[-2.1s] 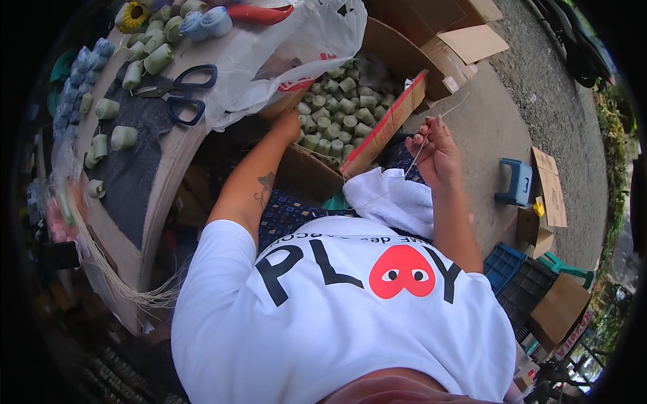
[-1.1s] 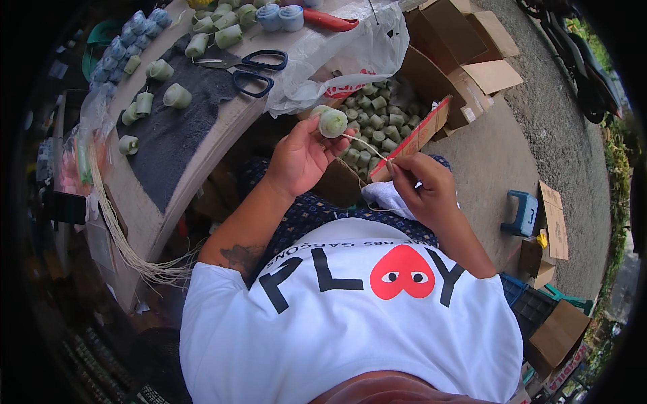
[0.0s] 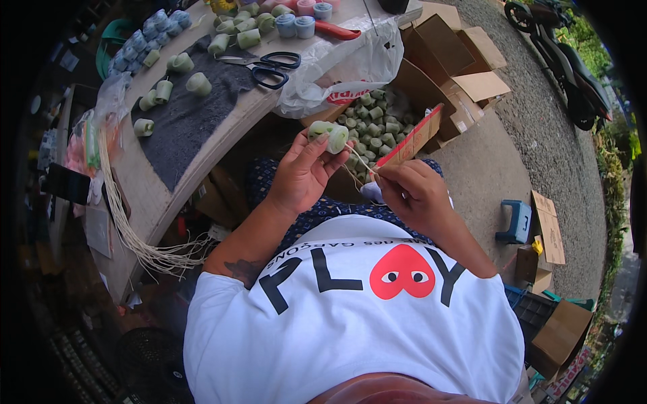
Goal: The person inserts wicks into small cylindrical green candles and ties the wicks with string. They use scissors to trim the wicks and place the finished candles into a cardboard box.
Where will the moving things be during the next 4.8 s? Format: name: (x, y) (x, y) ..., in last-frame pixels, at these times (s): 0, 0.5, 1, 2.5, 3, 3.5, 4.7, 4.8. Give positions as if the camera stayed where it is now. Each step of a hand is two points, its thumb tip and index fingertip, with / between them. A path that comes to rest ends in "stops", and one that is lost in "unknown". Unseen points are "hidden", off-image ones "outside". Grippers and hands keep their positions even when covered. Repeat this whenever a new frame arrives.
small green candle: (332, 135) (351, 138) (305, 111) (358, 118) (365, 107) (455, 94) (355, 156) (353, 154)
white wick string: (362, 162) (369, 157) (391, 126) (334, 175) (320, 89) (245, 79) (364, 163) (356, 159)
left hand: (318, 136)/(330, 126) (346, 150)/(339, 121) (316, 125)/(297, 92) (354, 127)/(355, 80) (272, 85)/(295, 56) unknown
right hand: (384, 184)/(385, 177) (378, 168)/(378, 156) (408, 159)/(404, 146) (376, 148)/(372, 133) (353, 129)/(366, 82) (444, 100)/(453, 89) (346, 186)/(341, 169) (347, 183)/(342, 169)

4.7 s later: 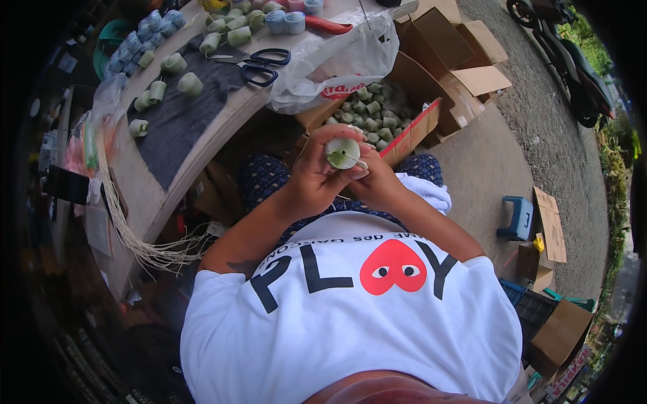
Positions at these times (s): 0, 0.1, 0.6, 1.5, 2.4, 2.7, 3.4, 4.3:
white wick string: (354, 160) (346, 155) (354, 164) (367, 145) (356, 148) (354, 150) (357, 152) (350, 161)
left hand: (359, 174)/(351, 129) (356, 173)/(348, 128) (350, 165)/(344, 129) (358, 164)/(354, 133) (354, 159)/(356, 140) (345, 152)/(349, 147) (350, 154)/(348, 148) (343, 153)/(349, 160)
right hand: (337, 182)/(332, 166) (339, 179)/(334, 165) (350, 169)/(347, 158) (384, 123)/(383, 107) (370, 145)/(371, 139) (362, 150)/(360, 140) (369, 157)/(369, 150) (355, 169)/(357, 159)

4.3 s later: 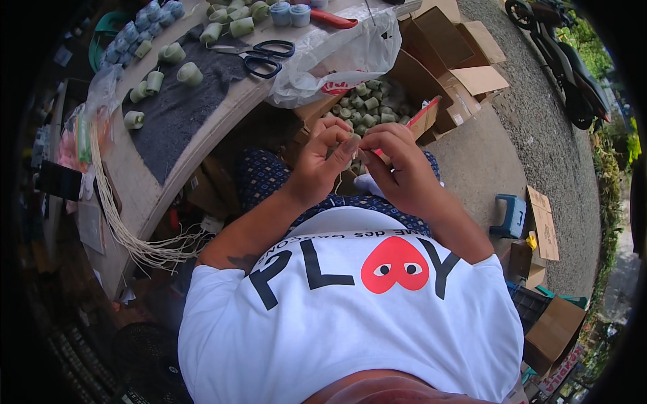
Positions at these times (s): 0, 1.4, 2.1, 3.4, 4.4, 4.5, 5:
white wick string: (356, 151) (357, 146) (357, 147) (335, 121) (353, 139) (355, 137) (371, 139)
left hand: (349, 143)/(354, 150) (362, 150)/(346, 148) (359, 146)/(347, 150) (343, 131)/(338, 133) (345, 137)/(341, 141) (346, 138)/(341, 137) (357, 153)/(349, 107)
right hand: (362, 159)/(364, 149) (365, 164)/(361, 154) (366, 160)/(359, 152) (364, 154)/(364, 131) (364, 151)/(369, 141) (366, 150)/(371, 139) (336, 165)/(326, 152)

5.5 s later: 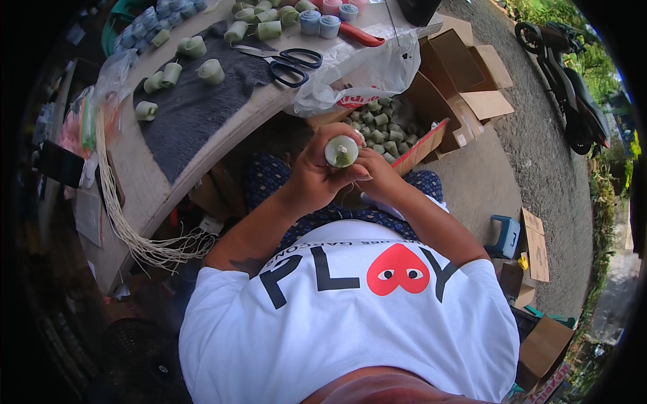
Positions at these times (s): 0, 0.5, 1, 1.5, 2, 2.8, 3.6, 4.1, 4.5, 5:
small green candle: (341, 151) (307, 132) (296, 135) (310, 138) (352, 139) (366, 133) (369, 129) (360, 147) (314, 125) (60, 171)
white wick string: (343, 151) (309, 131) (293, 166) (306, 174) (356, 138) (370, 136) (375, 131) (361, 150) (340, 181) (323, 130)
blue-handled scissors: (276, 60) (276, 60) (283, 60) (341, 64) (456, 117) (488, 144) (501, 165) (390, 71) (277, 53) (277, 53)
left hand: (365, 178)/(355, 135) (335, 147)/(316, 114) (290, 124)/(308, 123) (318, 137)/(325, 123) (371, 154)/(359, 126) (383, 142)/(366, 113) (389, 150)/(372, 121) (380, 169)/(378, 143) (288, 123)/(332, 108) (40, 212)/(59, 147)
right hand: (346, 176)/(339, 167) (347, 43)/(348, 38) (298, 75)/(312, 69) (358, 98)/(340, 84) (428, 155)/(441, 115) (432, 154)/(455, 119) (440, 166)/(469, 139) (396, 104)/(395, 80) (316, 51)/(311, 40) (484, 154)/(483, 150)

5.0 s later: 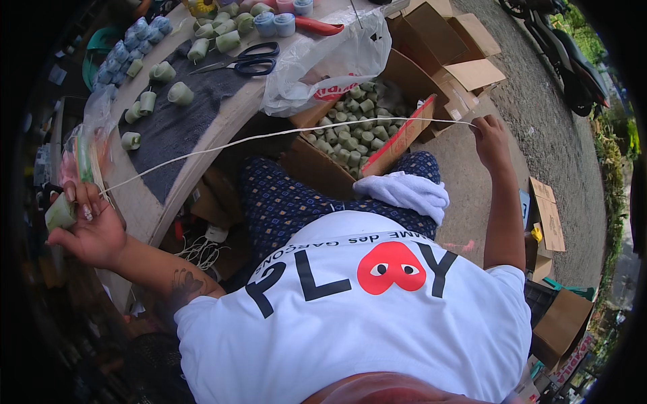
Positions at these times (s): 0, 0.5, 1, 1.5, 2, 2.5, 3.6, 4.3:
small green candle: (62, 213) (321, 111) hidden hidden hidden hidden hidden hidden
small green candle: hidden hidden hidden hidden (360, 121) (318, 123) (322, 133) (333, 139)
white wick string: (278, 133) (412, 152) (451, 177) (461, 147) (445, 103) (348, 140) (356, 143) (356, 152)
left hand: (50, 251)/(57, 193) (332, 107)/(331, 121) (330, 123)/(326, 123) (358, 132)/(369, 121) (361, 124)/(361, 116) (296, 113)/(322, 115) (320, 132)/(317, 124) (331, 141)/(328, 126)
right hand: (475, 126)/(474, 122) (526, 113)/(523, 120) (568, 137)/(565, 110) (494, 125)/(488, 121) (452, 114)/(445, 111) (366, 144)/(369, 141) (368, 151)/(371, 146) (365, 162)/(365, 151)

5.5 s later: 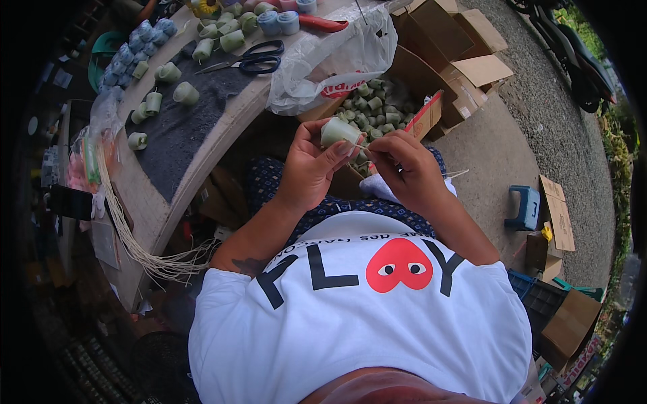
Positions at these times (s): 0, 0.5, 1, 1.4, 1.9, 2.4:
small green candle: (340, 134) (247, 104) (256, 108) (231, 82) (226, 88) (230, 89)
white wick string: (363, 148) (435, 126) (405, 107) (411, 149) (428, 153) (434, 149)
thin metal rod: (361, 13) (361, 13) outside (335, 70) (315, 114) (322, 119)
left hand: (340, 141)/(333, 122) (244, 105)/(239, 94) (246, 106)/(254, 99) (207, 83)/(232, 74) (203, 88)/(227, 80) (218, 91)/(227, 82)
right hand: (372, 159)/(375, 152) (414, 55)/(407, 61) (365, 18)/(366, 27) (432, 139)/(426, 143) (413, 164)/(411, 167) (418, 165)/(414, 165)

